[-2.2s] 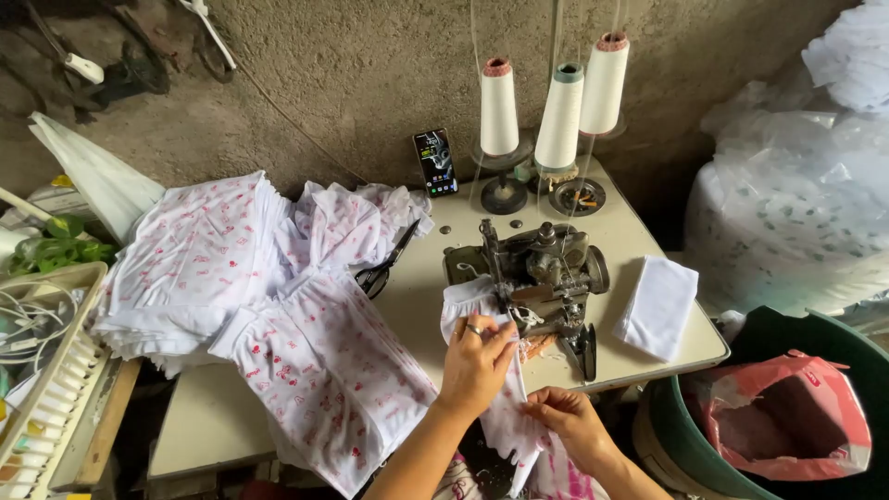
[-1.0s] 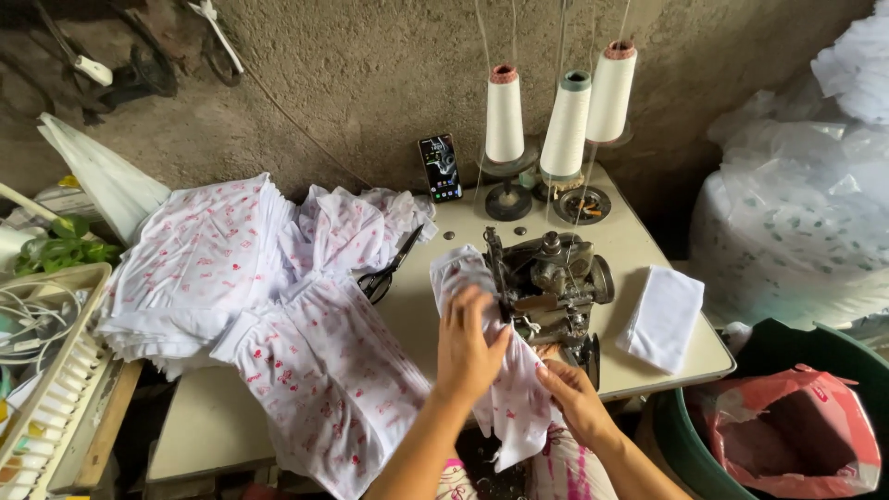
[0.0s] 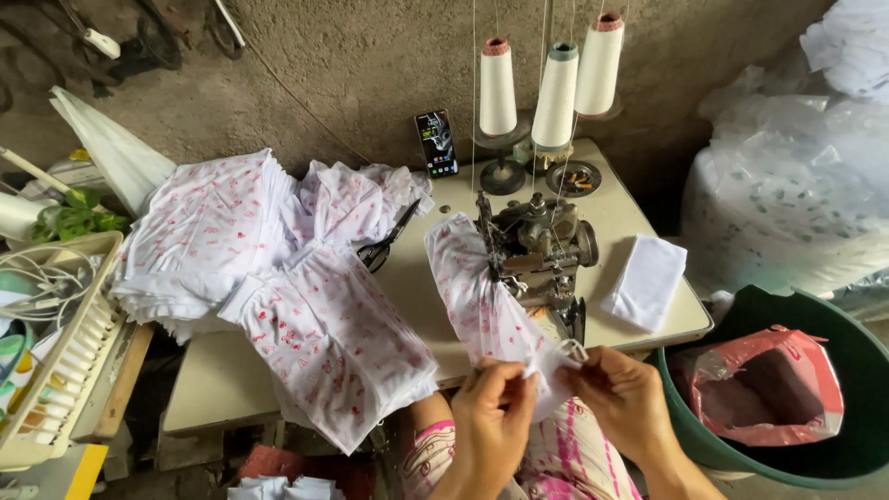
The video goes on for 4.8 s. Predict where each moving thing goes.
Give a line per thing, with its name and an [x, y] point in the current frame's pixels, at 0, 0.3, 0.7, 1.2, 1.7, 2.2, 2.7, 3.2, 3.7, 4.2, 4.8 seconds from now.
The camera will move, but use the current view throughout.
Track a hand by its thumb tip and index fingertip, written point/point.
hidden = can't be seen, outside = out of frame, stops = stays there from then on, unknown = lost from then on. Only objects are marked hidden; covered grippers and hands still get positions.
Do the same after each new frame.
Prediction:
white baby pants with pink print: [492, 317] [486, 313] [488, 311] [498, 313] [486, 314] [487, 310] [495, 325] [480, 315] [477, 305] [470, 282] [453, 255]
left hand: [536, 380]/[530, 377] [548, 391]/[542, 382] [542, 404]/[554, 378] [499, 334]/[509, 337] [448, 306]/[405, 323] [468, 316]/[457, 294] [511, 311]/[500, 289] [508, 316]/[504, 293] [488, 282]/[484, 278] [458, 228]/[453, 236] [413, 199]/[426, 215]
right hand: [563, 380]/[564, 377] [561, 396]/[558, 390] [558, 401]/[555, 391] [594, 370]/[599, 340] [546, 412]/[539, 401] [542, 416]/[550, 418] [537, 415]/[537, 400] [515, 386]/[518, 388] [511, 353]/[521, 353] [497, 319]/[494, 307] [495, 305]/[495, 294]

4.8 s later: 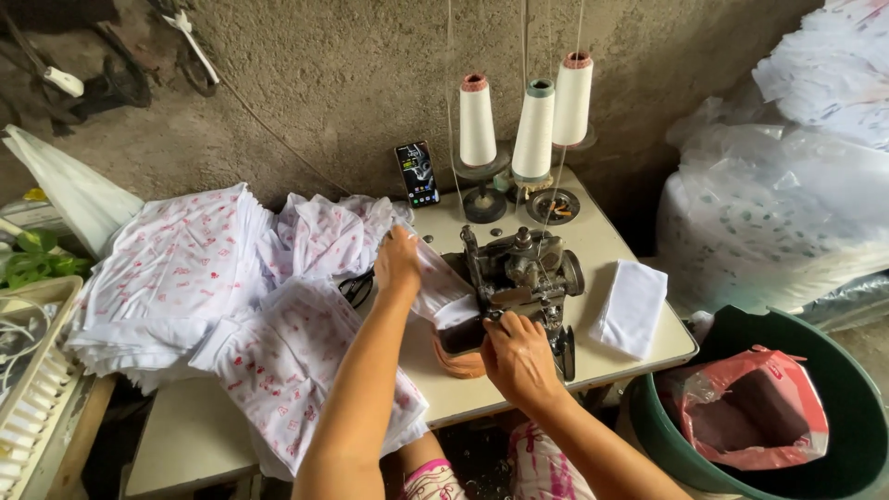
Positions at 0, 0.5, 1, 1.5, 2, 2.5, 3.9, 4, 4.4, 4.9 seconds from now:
white baby pants with pink print: [442, 287] [434, 371] [525, 424] [456, 492] outside outside [300, 388] [294, 384] [317, 393] [317, 393]
white baby pants with pink print: [325, 237] [325, 237] [325, 237] [325, 237] [325, 237] [325, 237] [325, 237] [325, 237] [328, 240] [309, 228]
left hand: [399, 231]/[412, 247] [399, 365]/[390, 341] [513, 460]/[493, 460] outside unknown
right hand: [487, 337]/[486, 326] [489, 357]/[484, 360] [520, 321]/[521, 324] [610, 445]/[603, 448] [541, 428]/[489, 461] [512, 453]/[500, 421] [411, 410]/[406, 406] [424, 418]/[416, 404] [464, 403]/[459, 398] [475, 414]/[464, 399]

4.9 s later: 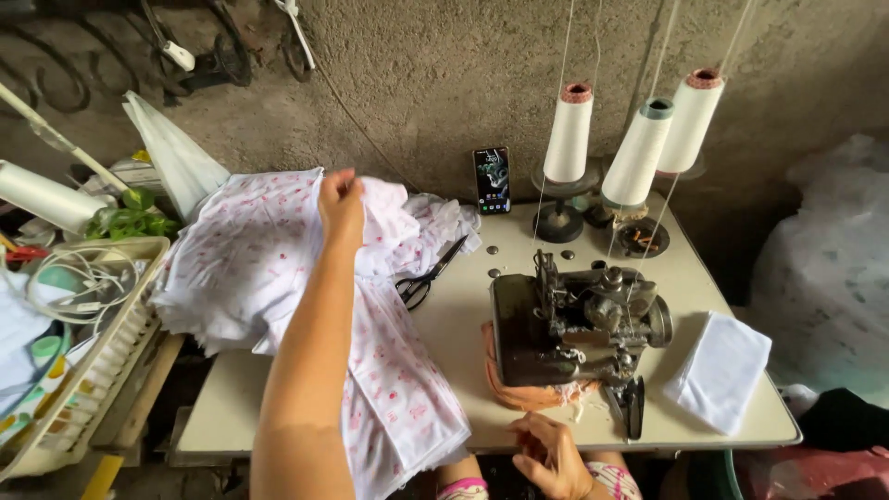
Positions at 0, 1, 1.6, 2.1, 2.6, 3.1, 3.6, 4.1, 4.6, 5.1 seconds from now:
white baby pants with pink print: [372, 222] outside outside outside outside outside outside outside outside [533, 474]
left hand: [357, 182]/[354, 174] outside outside/[527, 496] [460, 477]/[466, 470] outside [618, 491]/[568, 450] [607, 484]/[585, 481] [566, 485]/[567, 470] [483, 429]/[482, 416] [528, 345]/[530, 340]
right hand: [515, 454]/[505, 432] outside/[562, 489] [640, 486]/[634, 464] outside/[621, 487] [622, 465]/[625, 450] [628, 435]/[640, 431] [615, 444]/[641, 445] outside/[586, 486] outside/[590, 495] [564, 491]/[559, 471]

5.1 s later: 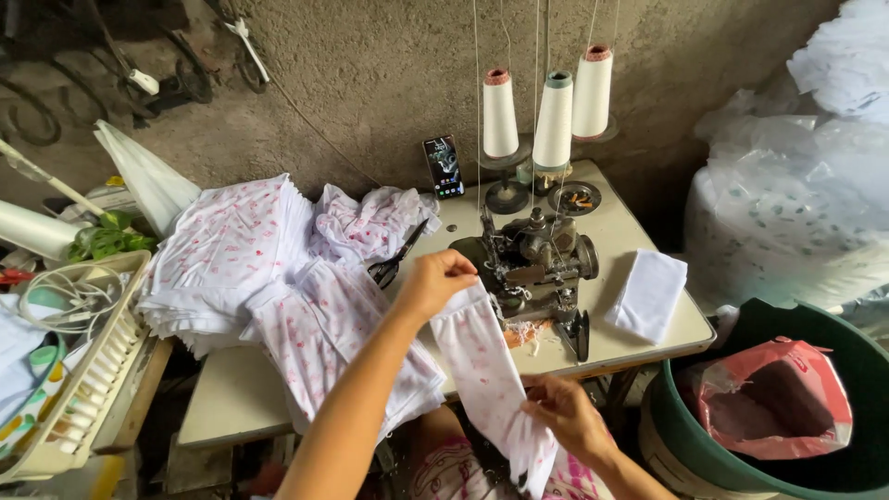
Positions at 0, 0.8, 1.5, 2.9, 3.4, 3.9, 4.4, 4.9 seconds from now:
white baby pants with pink print: [489, 382] [510, 380] [500, 370] [485, 330] [497, 329] [482, 315] [475, 320] [496, 324]
left hand: [475, 282]/[476, 278] [493, 322]/[499, 292] [504, 315]/[500, 293] [503, 303]/[463, 261] [514, 378]/[483, 360] [519, 384]/[481, 330] [483, 387]/[485, 383] [555, 403]/[549, 391]
right hand: [526, 407]/[521, 393] [530, 421]/[527, 419] [517, 394]/[519, 406] [512, 347]/[510, 351] [562, 388]/[553, 375] [549, 388]/[541, 384] [512, 386]/[502, 393] [563, 413]/[563, 407]

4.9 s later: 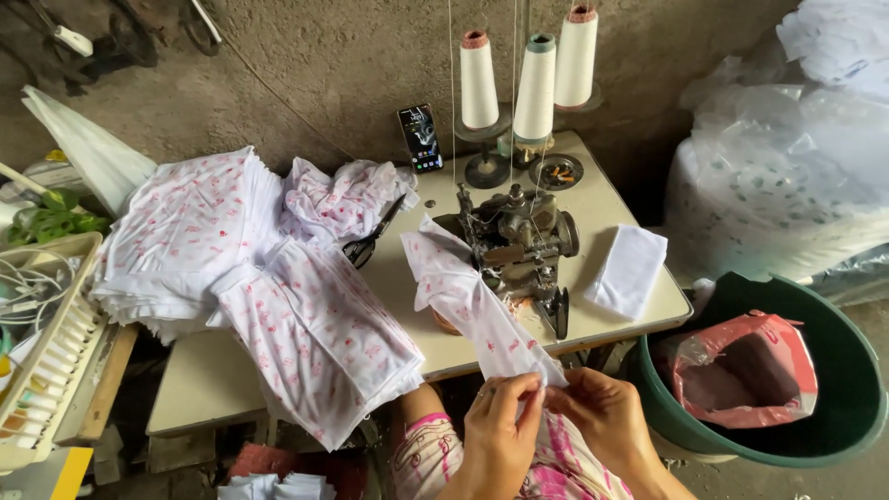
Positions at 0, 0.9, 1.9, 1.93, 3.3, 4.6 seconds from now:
left hand: [540, 391]/[534, 379] [544, 401]/[537, 380] [443, 305]/[442, 310] [438, 305]/[437, 309] [408, 299]/[409, 281] [430, 282]/[388, 262]
right hand: [548, 397]/[547, 390] [550, 397]/[537, 393] [557, 380]/[559, 381] [558, 383]/[560, 382] [560, 394]/[562, 395] [551, 401]/[545, 396]

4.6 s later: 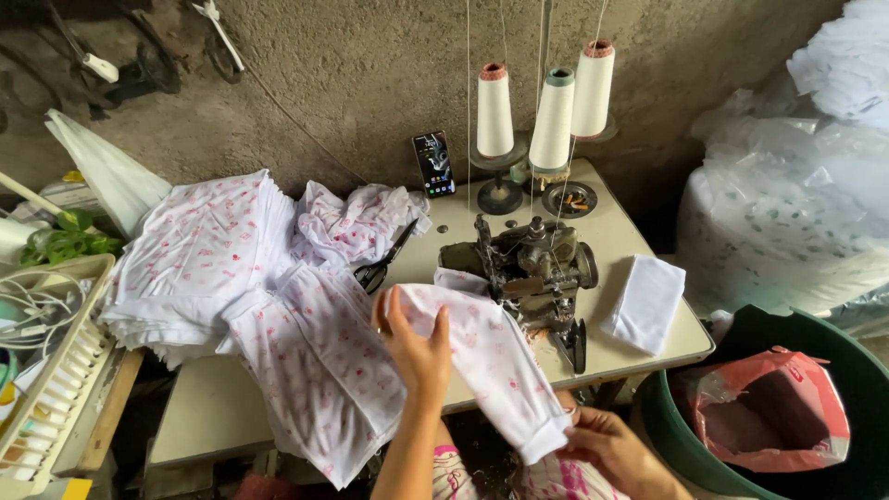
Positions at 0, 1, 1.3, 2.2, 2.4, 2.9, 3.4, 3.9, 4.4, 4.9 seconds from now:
white baby pants with pink print: [483, 350] [477, 330] [473, 327] [464, 286] [460, 279] [430, 318] [525, 410] [537, 391] [500, 487] outside
left hand: [448, 314]/[406, 293] [506, 341]/[501, 319] [508, 339]/[504, 317] [446, 241]/[438, 245] [436, 234]/[431, 237] [392, 289]/[387, 271] [514, 444]/[515, 428] [504, 487]/[478, 478] unknown
right hand: [568, 437]/[562, 432] [510, 405]/[509, 407] [512, 386]/[515, 386] [505, 337]/[500, 319] [503, 336]/[499, 313] [528, 344]/[530, 333] [529, 342]/[530, 345] [556, 323]/[558, 323] outside/[613, 495] [553, 480]/[538, 463]

